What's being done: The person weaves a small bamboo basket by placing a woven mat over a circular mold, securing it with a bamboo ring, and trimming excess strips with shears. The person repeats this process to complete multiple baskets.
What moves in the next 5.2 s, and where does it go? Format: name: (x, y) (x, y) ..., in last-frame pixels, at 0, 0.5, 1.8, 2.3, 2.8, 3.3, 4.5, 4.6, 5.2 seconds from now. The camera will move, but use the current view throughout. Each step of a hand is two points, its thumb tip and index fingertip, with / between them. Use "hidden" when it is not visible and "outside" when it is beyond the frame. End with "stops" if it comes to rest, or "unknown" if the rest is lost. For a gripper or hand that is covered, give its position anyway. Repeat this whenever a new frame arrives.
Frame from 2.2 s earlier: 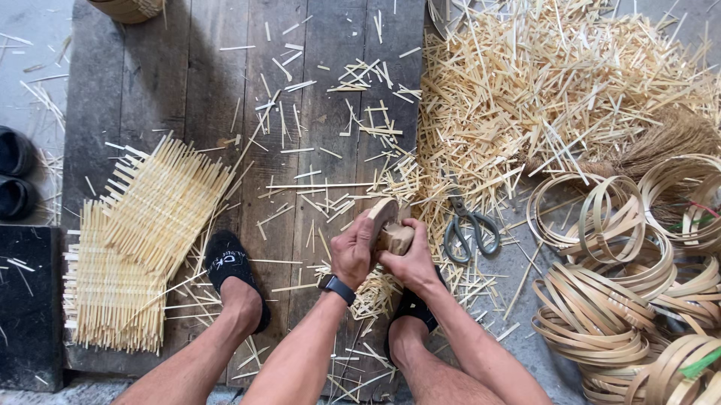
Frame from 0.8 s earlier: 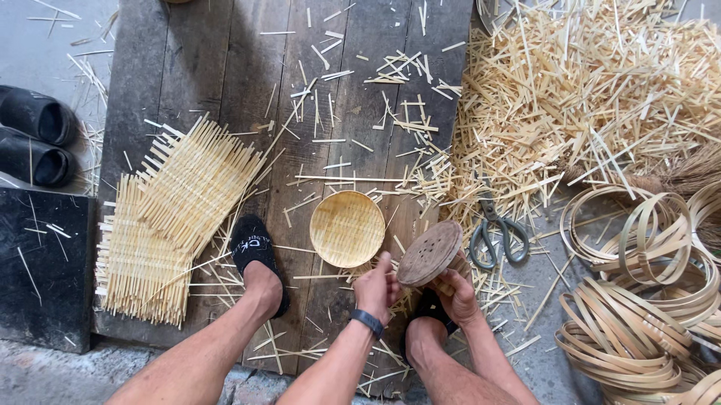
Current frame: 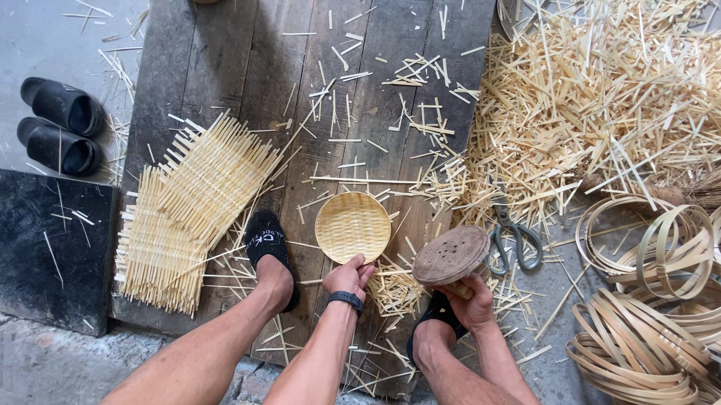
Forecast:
round wooden mold with block handle: (452, 258) (453, 252) (386, 220) (383, 221) (383, 221) (383, 221) hidden hidden hidden
small round bamboo basket: (353, 227) (340, 136) (315, 56) (315, 56) (315, 56) (315, 56) (315, 56) (315, 56) (293, 46)
woven bamboo mat: (219, 178) (219, 178) (219, 178) (218, 171) (219, 165) (142, 127) (389, 218) stops
left hand: (360, 256)/(359, 257) (334, 162)/(335, 162) (355, 203)/(357, 198) (224, 205)/(210, 182) (227, 217)/(207, 201) (111, 167)/(117, 165) (348, 219)/(347, 212) (342, 206)/(334, 198) (303, 92)/(307, 88)
right hand: (467, 275)/(451, 262) (470, 271)/(456, 255) (422, 235)/(414, 231) (431, 268)/(424, 262) (433, 264)/(425, 259) (432, 263)/(425, 257) (424, 230)/(427, 220) (423, 228)/(425, 218) (422, 226)/(429, 228)

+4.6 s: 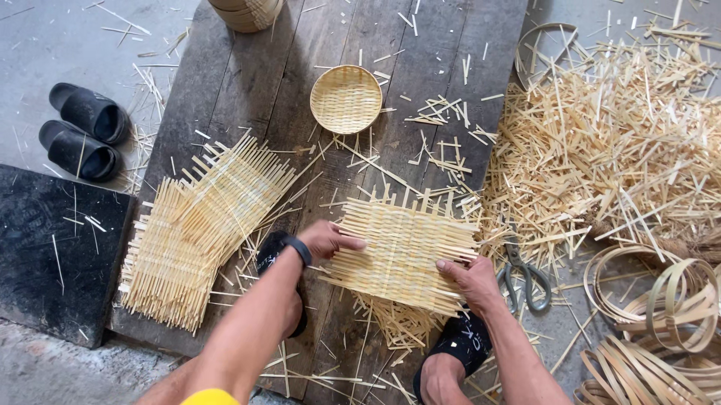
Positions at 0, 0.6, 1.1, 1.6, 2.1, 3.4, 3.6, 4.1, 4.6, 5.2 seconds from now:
small round bamboo basket: (346, 99) (320, 87) (309, 97) (322, 109) stops
woven bamboo mat: (403, 252) (396, 243) (395, 241) (399, 246) (404, 246) (420, 271) stops
bamboo ring: hidden hidden hidden hidden hidden (613, 327) outside outside (443, 329) (438, 313)
left hand: (360, 238)/(351, 230) (326, 130)/(330, 126) (332, 142)/(313, 114) (359, 250)/(358, 240) (400, 281)/(377, 275) (546, 380)/(562, 358) (559, 396)/(559, 369) (429, 282)/(423, 348) (387, 250)/(398, 272) (396, 236)/(385, 262)
right hand: (437, 265)/(438, 255) (435, 262)/(441, 265) (436, 257)/(440, 252) (432, 259)/(437, 253) (435, 258)/(438, 250) (662, 376)/(654, 364) outside/(602, 388) (436, 363)/(449, 365) (543, 305)/(506, 298) (513, 271)/(504, 301)

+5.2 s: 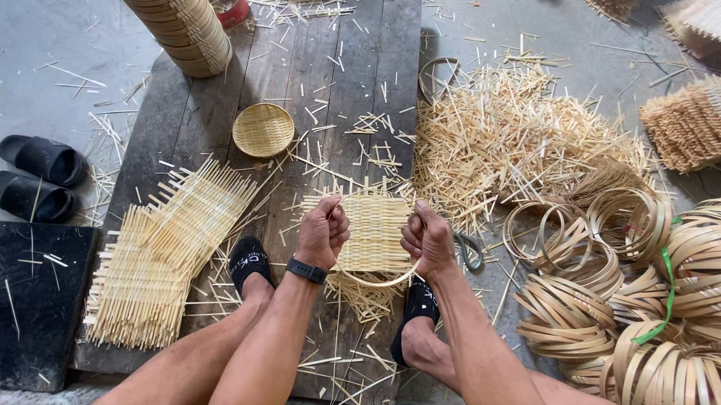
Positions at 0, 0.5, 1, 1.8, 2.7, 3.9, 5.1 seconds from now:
woven bamboo mat: (367, 231) (367, 231) (367, 231) (367, 231) (344, 212) (351, 210) (373, 220)
bamboo ring: (376, 245) (357, 230) (357, 232) (356, 232) (348, 226) (357, 230) (366, 238)
metal shears: (465, 247) (465, 247) (465, 247) (465, 247) (465, 247) (465, 247) (449, 249)
left hand: (336, 194)/(330, 214) (324, 210)/(320, 213) (325, 229)/(321, 225) (325, 228)/(320, 224) (325, 215)/(323, 213) (346, 193)/(347, 199) (389, 252)/(371, 218)
right hand: (420, 201)/(419, 224) (391, 221)/(394, 219) (388, 227)/(389, 221) (388, 223)/(389, 218) (352, 250)/(354, 202) (360, 193)/(362, 209) (451, 274)/(467, 251)

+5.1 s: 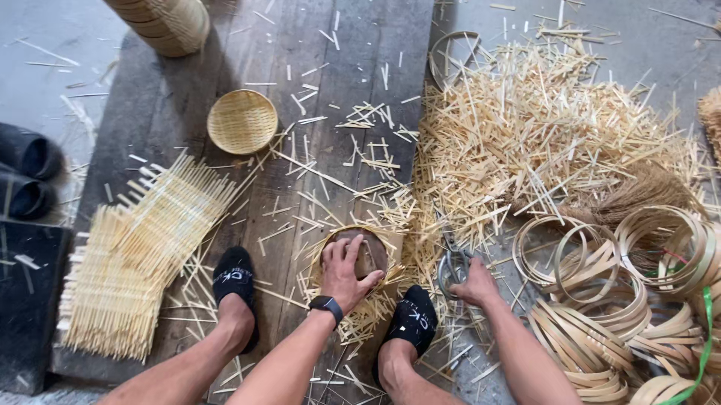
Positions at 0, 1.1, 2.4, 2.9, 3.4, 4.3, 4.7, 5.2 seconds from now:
round wooden mold with block handle: (356, 255) (372, 246) (374, 245) (374, 249) (374, 253) (368, 255) stops
woven bamboo mat: (354, 254) (370, 242) (374, 240) (373, 246) (372, 249) stops
bamboo ring: (354, 256) (370, 244) (374, 244) (373, 249) (372, 252) stops
metal shears: (454, 259) (474, 237) (433, 259) (440, 254) (433, 251) (429, 250) (422, 250) (422, 255)
left hand: (379, 274)/(361, 235) (389, 269)/(356, 222) (398, 263)/(381, 226) (384, 275)/(389, 235) (376, 280)/(381, 231) (370, 296)/(390, 242) (384, 282)/(369, 232) (369, 289)/(380, 233)
right hand: (453, 289)/(474, 263) (458, 248)/(469, 258) (445, 268)/(454, 268) (453, 256)/(461, 257) (450, 252)/(456, 251) (441, 254)/(450, 252) (436, 257)/(445, 249) (432, 261)/(445, 256)

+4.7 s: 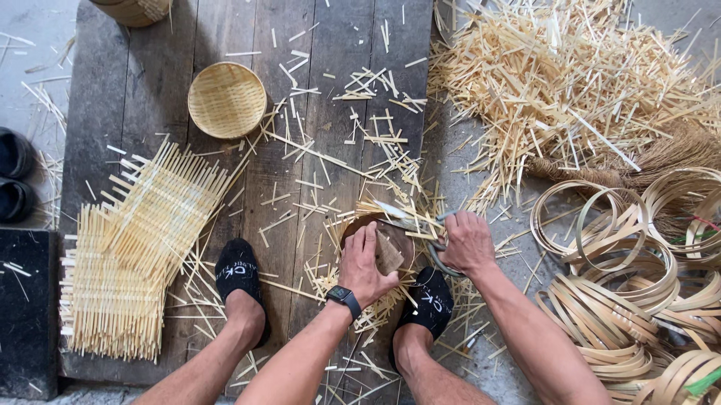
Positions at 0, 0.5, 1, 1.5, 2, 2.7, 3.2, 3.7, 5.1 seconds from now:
round wooden mold with block handle: (379, 245) (375, 248) (374, 244) (375, 245) (375, 247) (374, 256) (375, 261) (374, 262) (370, 238)
bamboo ring: (379, 244) (375, 246) (373, 244) (375, 245) (375, 247) (375, 254) (375, 258) (373, 260) (370, 240)
metal shears: (430, 233) (431, 237) (430, 233) (427, 232) (427, 234) (478, 218) stops
left hand: (392, 272)/(373, 220) (376, 281)/(385, 221) (381, 264)/(366, 217) (372, 273)/(384, 226) (387, 281)/(395, 240) (367, 220)/(359, 216) (375, 224)/(369, 219) (379, 226)/(373, 221) (354, 263)/(357, 262)
right hand: (445, 238)/(455, 229) (441, 242)/(454, 235) (446, 237)/(454, 230) (443, 235)/(456, 230) (449, 238)/(455, 232) (436, 247)/(447, 235) (404, 249)/(407, 250) (400, 248)/(405, 244) (391, 263)/(388, 264)

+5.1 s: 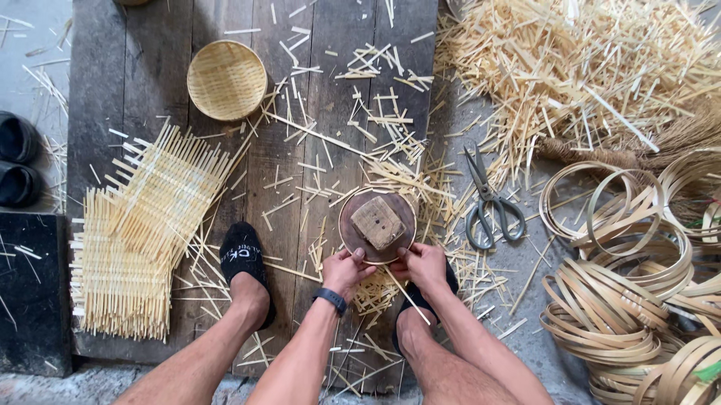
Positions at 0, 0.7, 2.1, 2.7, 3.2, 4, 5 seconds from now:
round wooden mold with block handle: (377, 224) (401, 227) (420, 266) (417, 264) (373, 228) (369, 225) hidden
woven bamboo mat: hidden (392, 207) (224, 72) stops
woven bamboo mat: (169, 189) (169, 189) (169, 189) (169, 189) (169, 189) (150, 130) (372, 224)
bamboo ring: (377, 226) (391, 217) (224, 72) stops
left hand: (361, 249)/(365, 248) (367, 209)/(373, 201) (231, 113)/(238, 105) (250, 125)/(236, 106) (339, 211)/(339, 202) (157, 194)/(142, 172) (329, 229)/(314, 212)
right hand: (399, 249)/(395, 251) (394, 246)/(411, 223) (436, 270)/(431, 244) (430, 266)/(425, 243) (396, 226)/(390, 217) (424, 239)/(411, 239) (410, 228)/(415, 213)

